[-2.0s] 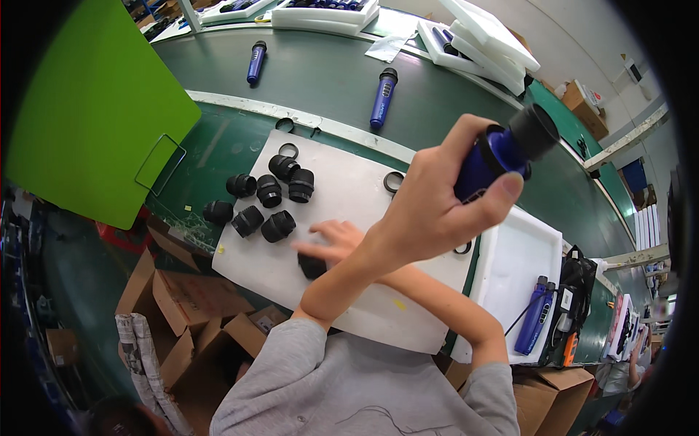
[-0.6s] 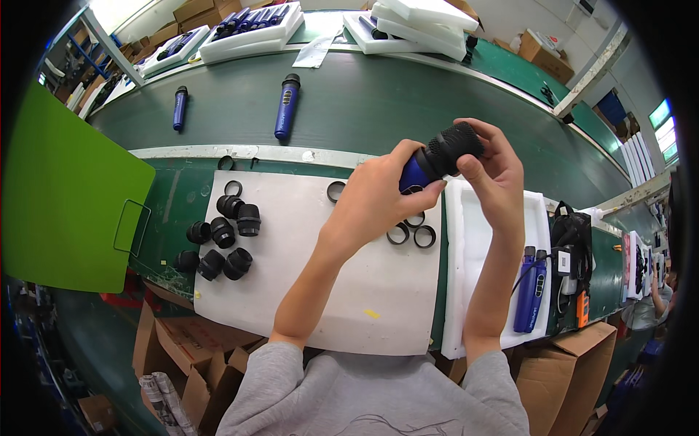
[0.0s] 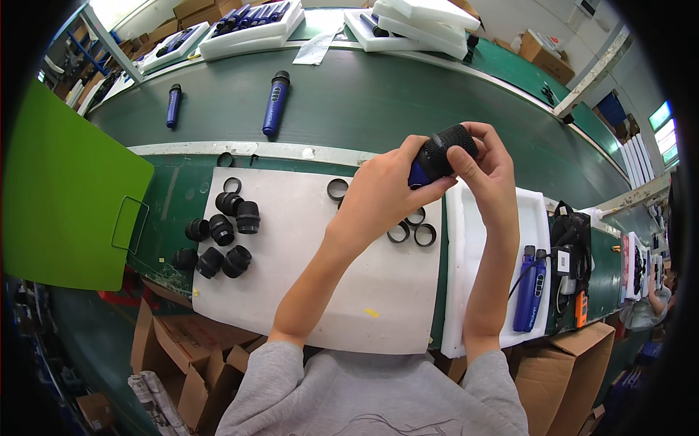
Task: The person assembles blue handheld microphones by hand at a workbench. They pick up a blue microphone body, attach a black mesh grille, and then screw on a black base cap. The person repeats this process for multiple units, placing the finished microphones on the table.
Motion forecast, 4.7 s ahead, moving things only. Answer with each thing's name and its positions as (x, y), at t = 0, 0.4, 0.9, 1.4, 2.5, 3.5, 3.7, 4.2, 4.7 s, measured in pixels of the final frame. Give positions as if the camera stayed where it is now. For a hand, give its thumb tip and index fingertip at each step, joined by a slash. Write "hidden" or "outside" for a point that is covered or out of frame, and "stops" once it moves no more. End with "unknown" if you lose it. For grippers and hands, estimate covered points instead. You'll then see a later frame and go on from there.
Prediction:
blue microphone body: (400, 182) (386, 186) stops
left hand: (446, 183)/(423, 153) (437, 182)/(419, 149) (438, 187)/(417, 153) (438, 189)/(417, 160) (438, 189)/(418, 161) (434, 186)/(416, 153) (436, 189)/(417, 158) (431, 184)/(413, 151) (435, 190)/(420, 155)
right hand: (450, 147)/(454, 131) (441, 146)/(450, 136) (457, 157)/(459, 146) (455, 157)/(456, 145) (454, 172)/(452, 133) (450, 170)/(448, 133) (451, 170)/(449, 132) (446, 159)/(446, 134) (446, 142)/(458, 158)

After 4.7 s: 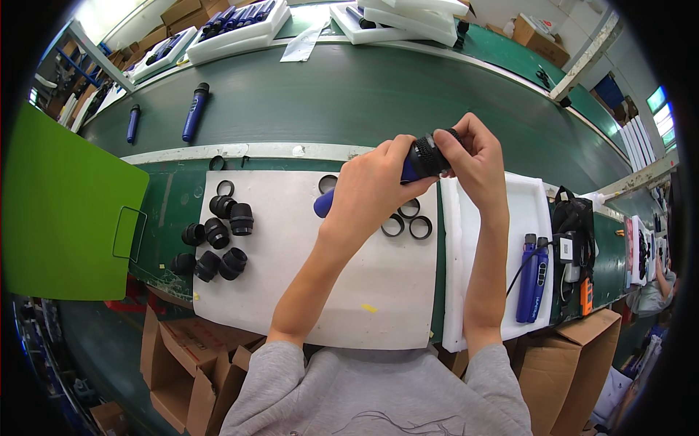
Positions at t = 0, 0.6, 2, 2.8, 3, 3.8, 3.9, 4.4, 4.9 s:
black mesh grille: (435, 154) (436, 158) (433, 157) (430, 157) (431, 158) (430, 161) (427, 160) (422, 162) (428, 160)
left hand: (426, 182)/(408, 147) (438, 190)/(417, 158) (426, 183)/(407, 154) (428, 182)/(408, 153) (427, 183)/(406, 155) (424, 184)/(405, 156) (423, 184)/(403, 156) (419, 191)/(400, 162) (427, 190)/(407, 161)
right hand: (434, 131)/(448, 147) (440, 127)/(458, 152) (448, 124)/(442, 149) (445, 127)/(445, 153) (445, 128)/(446, 155) (443, 128)/(441, 158) (441, 128)/(440, 158) (437, 133)/(436, 154) (445, 135)/(438, 148)

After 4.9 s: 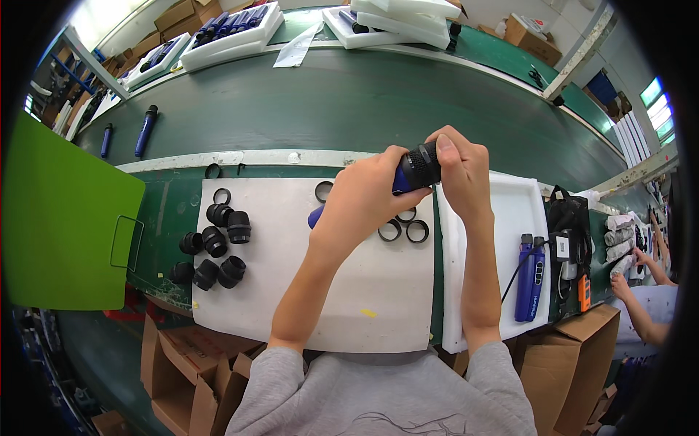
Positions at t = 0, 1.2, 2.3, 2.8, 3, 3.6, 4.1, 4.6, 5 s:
blue microphone body: (368, 193) (363, 191) (371, 191) (369, 190) (365, 191) (360, 189) (355, 187) stops
left hand: (423, 194)/(402, 166) (420, 193)/(403, 162) (424, 189)/(406, 156) (424, 192)/(406, 163) (421, 188)/(400, 162) (416, 187)/(396, 161) (413, 186)/(392, 163) (408, 185)/(387, 165) (406, 184)/(383, 166)
right hand: (440, 139)/(433, 153) (438, 133)/(438, 164) (432, 161)/(426, 140) (435, 176)/(433, 145) (428, 171)/(428, 145) (424, 169)/(423, 145) (420, 168)/(419, 144) (416, 167)/(416, 145) (415, 164)/(411, 149)

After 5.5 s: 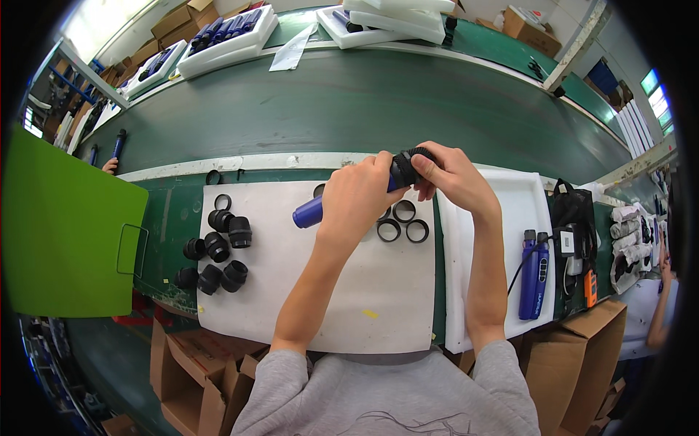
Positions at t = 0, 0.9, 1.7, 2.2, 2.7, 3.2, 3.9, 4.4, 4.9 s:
blue microphone body: (349, 193) (373, 190) (356, 196) (369, 194) (369, 191) (360, 192) (356, 189) (360, 186) (408, 205)
black mesh grille: (413, 166) (421, 167) (419, 174) (421, 167) (416, 163) (415, 165) (411, 161) (405, 149) (452, 153)
left hand: (401, 190)/(381, 172) (419, 198)/(399, 177) (410, 199)/(392, 177) (421, 196)/(399, 177) (415, 193)/(392, 176) (415, 189)/(391, 171) (412, 185)/(385, 167) (406, 174)/(381, 160) (416, 204)/(430, 207)
right hand: (411, 154)/(414, 171) (437, 180)/(426, 144) (421, 152)/(426, 174) (431, 173)/(426, 148) (424, 158)/(420, 151) (419, 158)/(424, 158) (412, 166)/(417, 147) (404, 139)/(406, 127) (489, 155)/(439, 113)

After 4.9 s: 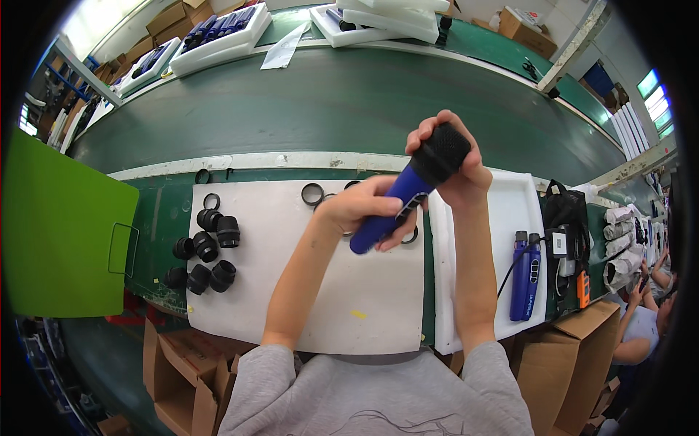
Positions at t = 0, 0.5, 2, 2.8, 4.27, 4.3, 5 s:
blue microphone body: (395, 205) (401, 178) (409, 185) (377, 154) (339, 107) stops
black mesh grille: (441, 153) (429, 143) (440, 153) (352, 101) (345, 77) stops
blue microphone body: (519, 278) (519, 278) (519, 278) (519, 278) (518, 282) (519, 283) (551, 318)
left hand: (404, 204)/(419, 207) (420, 192)/(409, 186) (426, 203)/(417, 194) (371, 137)/(380, 151) (397, 191)/(387, 190) (397, 191)/(387, 190) (403, 206)/(387, 202)
right hand: (479, 155)/(429, 112) (416, 133)/(416, 128) (419, 147)/(424, 135) (382, 178)/(384, 148) (516, 295)/(532, 297) (520, 298)/(534, 301) (555, 331)/(563, 330)

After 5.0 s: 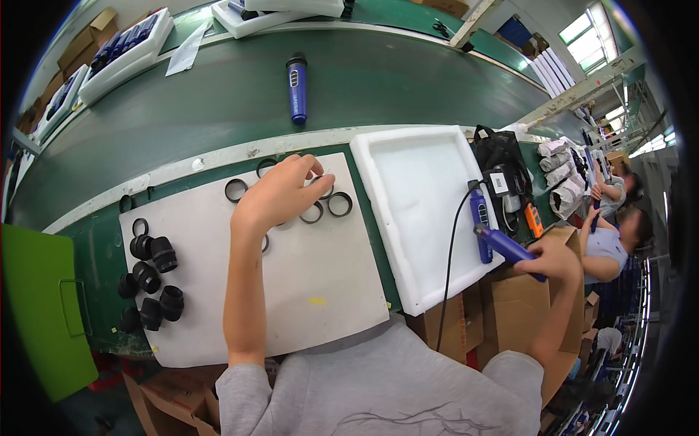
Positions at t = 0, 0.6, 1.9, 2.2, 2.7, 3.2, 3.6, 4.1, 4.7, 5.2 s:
blue microphone body: (512, 252) (307, 142) (284, 142) (264, 146) (230, 157) (241, 184) (257, 176) (257, 176) (249, 172) (259, 173)
black mesh grille: (163, 254) (163, 254) (163, 254) (163, 254) (163, 254) (169, 253) (203, 226) (370, 88) (327, 99) (325, 99)
black plastic ring: hidden hidden (333, 83) (290, 117) (280, 101) hidden hidden hidden hidden hidden
left hand: (330, 178)/(313, 180) (332, 137)/(327, 129) (324, 148)/(294, 146) (312, 138)/(276, 124) (309, 120)/(263, 104) (334, 132)/(287, 110) (343, 137)/(301, 113) (327, 145)/(292, 119) (331, 149)/(293, 123) (333, 135)/(295, 125)
right hand: (520, 263)/(527, 260) (334, 223)/(358, 190) (337, 98)/(336, 63) (295, 133)/(294, 98) (291, 136)/(281, 137) (192, 242)/(161, 245) (211, 230)/(197, 213) (388, 68)/(363, 59) (345, 99)/(329, 71) (335, 78)/(325, 72)

